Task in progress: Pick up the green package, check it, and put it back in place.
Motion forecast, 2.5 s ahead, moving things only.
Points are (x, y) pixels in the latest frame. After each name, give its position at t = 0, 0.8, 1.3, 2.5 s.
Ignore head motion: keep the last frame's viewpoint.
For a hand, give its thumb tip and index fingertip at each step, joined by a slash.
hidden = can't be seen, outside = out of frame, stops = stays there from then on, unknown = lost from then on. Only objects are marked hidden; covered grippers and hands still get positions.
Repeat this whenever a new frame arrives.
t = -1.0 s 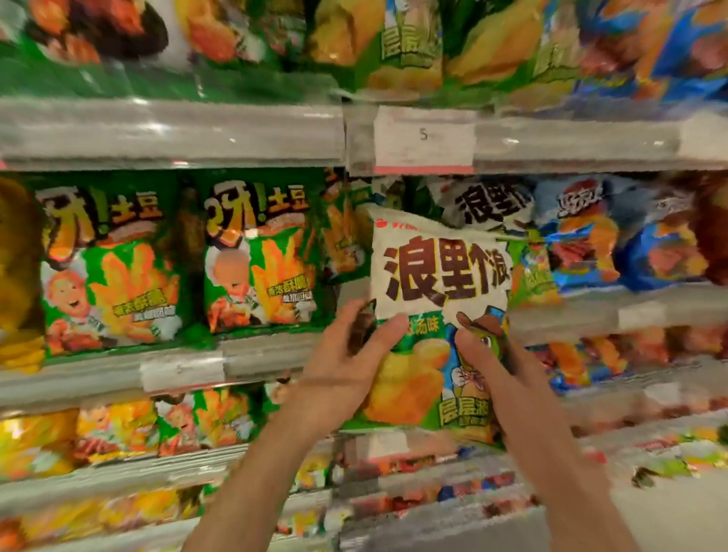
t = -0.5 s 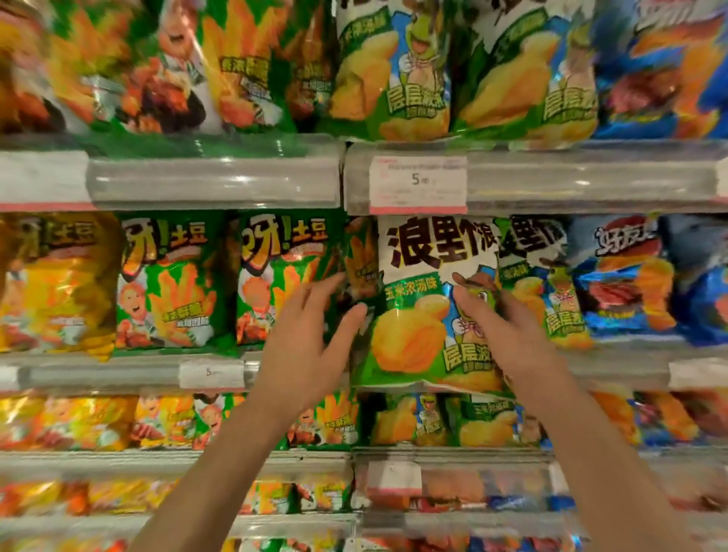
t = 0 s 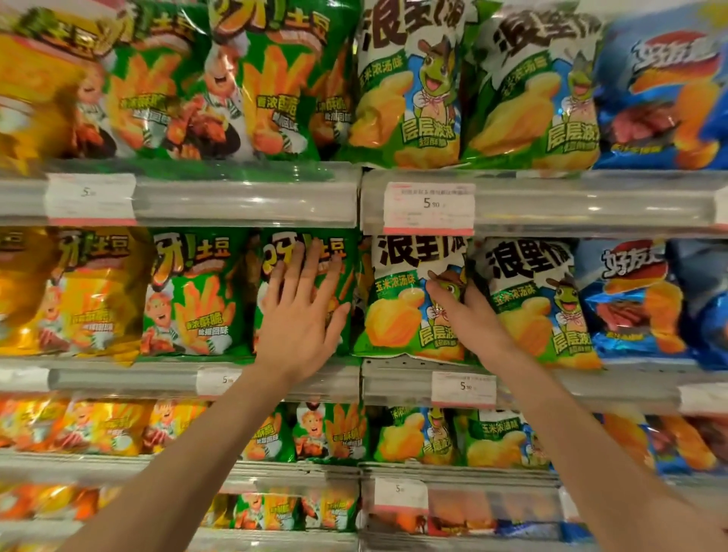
left hand: (343, 304)/(332, 260) (459, 311)/(439, 263) (455, 308)/(427, 266) (454, 311)/(426, 268)
right hand: (428, 280)/(432, 274) (491, 326)/(550, 283) (493, 315)/(554, 282) (488, 314)/(545, 279)

